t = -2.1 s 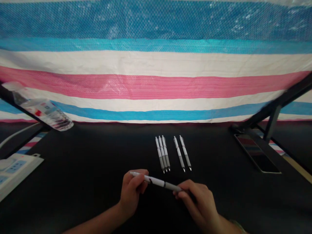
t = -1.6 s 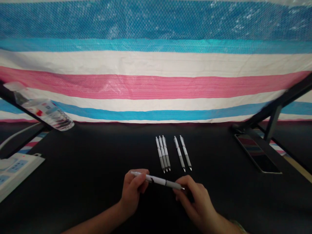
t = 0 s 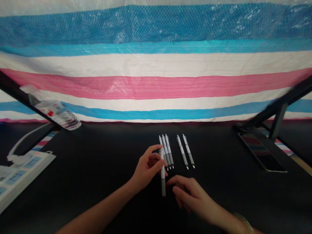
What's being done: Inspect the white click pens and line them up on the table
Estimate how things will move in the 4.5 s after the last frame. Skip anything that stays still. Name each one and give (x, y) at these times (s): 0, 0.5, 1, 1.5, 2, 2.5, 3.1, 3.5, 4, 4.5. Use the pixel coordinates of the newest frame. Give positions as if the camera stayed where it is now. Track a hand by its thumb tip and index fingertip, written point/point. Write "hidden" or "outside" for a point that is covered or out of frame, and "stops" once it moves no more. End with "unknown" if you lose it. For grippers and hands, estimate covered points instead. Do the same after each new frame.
white click pen with gray grip: (163, 172) (161, 168) (160, 166) (157, 164) (159, 151) stops
white click pen with gray grip: (182, 151) (182, 151) (182, 151) (182, 151) (182, 151) (182, 152) (169, 184) (166, 187) (165, 184) (164, 184)
left hand: (166, 161)/(163, 147) (164, 157)/(159, 143) (161, 154)/(156, 144) (159, 154)/(153, 140) (161, 146)/(159, 139) (154, 169)/(160, 166) (163, 186)/(160, 184) (158, 187)/(154, 189) (153, 182)/(153, 184) (151, 179)/(154, 180)
right hand: (171, 188)/(166, 190) (174, 182)/(170, 182) (178, 177)/(172, 177) (180, 168)/(175, 167) (189, 162)/(186, 159) (184, 159)/(185, 162) (191, 172)/(190, 192) (185, 181)/(182, 192) (182, 184)/(173, 187) (178, 185)/(176, 188)

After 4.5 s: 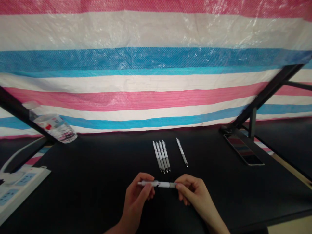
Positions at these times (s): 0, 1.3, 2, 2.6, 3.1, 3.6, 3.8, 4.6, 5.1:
white click pen with gray grip: (162, 185) (163, 185) (161, 182) (159, 178) (158, 179) (159, 177) (159, 177) (161, 177) (162, 173)
left hand: (151, 181)/(153, 182) (153, 181)/(156, 183) (151, 177)/(156, 179) (147, 174)/(150, 176) unknown
right hand: (174, 183)/(173, 188) (182, 191)/(177, 184) (168, 182)/(165, 194) (174, 177)/(174, 187) (177, 172)/(178, 188) (176, 174)/(176, 184) (177, 173)/(177, 187) (177, 173)/(178, 185) (190, 174)/(189, 174)

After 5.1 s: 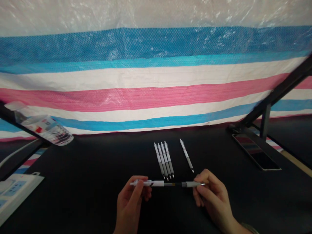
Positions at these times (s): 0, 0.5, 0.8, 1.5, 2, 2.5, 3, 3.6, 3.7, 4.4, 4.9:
white click pen with gray grip: (165, 184) (166, 182) (165, 185) (165, 186) (162, 185) (162, 184) (161, 180) (157, 184) stops
left hand: (144, 179)/(147, 180) (143, 179)/(146, 179) (154, 184)/(155, 185) (156, 185)/(156, 185) (155, 182)/(155, 183) (153, 180)/(155, 181) (157, 178)/(158, 175) (159, 175)/(150, 155) (157, 174)/(148, 154) (157, 174)/(150, 156) (156, 172)/(150, 157)
right hand: (198, 184)/(197, 184) (197, 182)/(196, 181) (186, 187)/(184, 184) (184, 186)/(181, 184) (182, 188)/(182, 191) (179, 191)/(176, 192) (175, 190)/(178, 208) (173, 194)/(167, 197) stops

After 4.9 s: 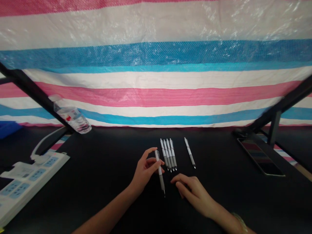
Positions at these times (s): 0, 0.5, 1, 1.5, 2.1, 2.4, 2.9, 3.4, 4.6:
white click pen with gray grip: (160, 172) (161, 154) stops
white click pen with gray grip: (190, 153) (190, 153) (190, 152) (192, 155) (171, 177) (171, 178) (170, 178) (170, 178) (172, 172)
left hand: (162, 161)/(157, 149) (162, 147)/(159, 135) (160, 154)/(162, 146) (171, 177)/(170, 183) (163, 172)/(158, 189) (160, 172)/(155, 189) (157, 174)/(154, 189) (157, 175)/(155, 189) (151, 171)/(151, 183)
right hand: (175, 183)/(170, 185) (179, 179)/(174, 182) (192, 160)/(196, 165) (199, 158)/(199, 167) (186, 175)/(186, 191) (184, 181)/(181, 181) (190, 174)/(189, 190) (189, 176)/(189, 185) (203, 172)/(203, 172)

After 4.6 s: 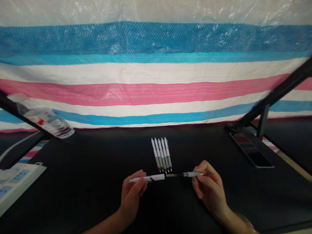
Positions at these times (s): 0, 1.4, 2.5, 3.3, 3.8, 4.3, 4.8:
white click pen with gray grip: (165, 177) (161, 182) (161, 186) (161, 181) (160, 175) (157, 176) (155, 175)
left hand: (142, 178)/(142, 191) (145, 180)/(145, 196) (146, 182)/(148, 193) (151, 179)/(150, 191) (157, 171)/(156, 166) (158, 168)/(154, 151) (156, 165)/(152, 149)
right hand: (198, 173)/(198, 174) (183, 184)/(179, 179) (180, 189)/(177, 189) (181, 183)/(190, 207) (167, 198)/(179, 208) (167, 195)/(180, 207) (168, 195)/(180, 207)

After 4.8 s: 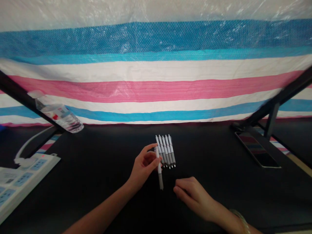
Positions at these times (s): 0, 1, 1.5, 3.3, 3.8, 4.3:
white click pen with gray grip: (159, 168) (157, 161) (158, 153) (170, 153) stops
left hand: (161, 159)/(156, 145) (158, 151)/(152, 140) (158, 155)/(158, 145) (167, 157)/(171, 151) stops
right hand: (171, 188)/(183, 199) (173, 187)/(184, 201) (177, 176)/(181, 182) unknown

